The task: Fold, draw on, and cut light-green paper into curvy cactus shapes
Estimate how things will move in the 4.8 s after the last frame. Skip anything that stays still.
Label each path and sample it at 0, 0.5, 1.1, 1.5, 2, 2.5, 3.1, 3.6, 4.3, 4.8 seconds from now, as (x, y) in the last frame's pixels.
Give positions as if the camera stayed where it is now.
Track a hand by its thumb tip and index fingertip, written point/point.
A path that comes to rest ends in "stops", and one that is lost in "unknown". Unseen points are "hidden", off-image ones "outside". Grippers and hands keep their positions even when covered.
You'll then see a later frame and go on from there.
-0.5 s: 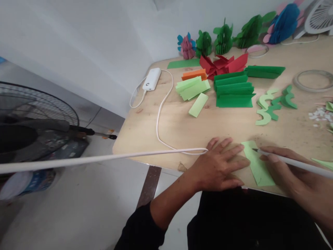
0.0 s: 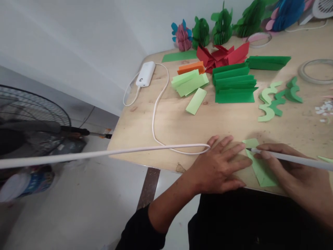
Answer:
white pen: (291, 158) (292, 159) (292, 159) (294, 160) (297, 161) (300, 163) (300, 164) (299, 164) (297, 168) (297, 170)
right hand: (262, 155)/(257, 151) (260, 154)/(256, 151) (260, 154)/(256, 152) (263, 155)/(259, 152) (268, 155)/(263, 153) (271, 157)/(267, 153) (271, 157)/(267, 154) (273, 158)/(268, 156) (271, 162)/(267, 160) (271, 163)/(267, 163)

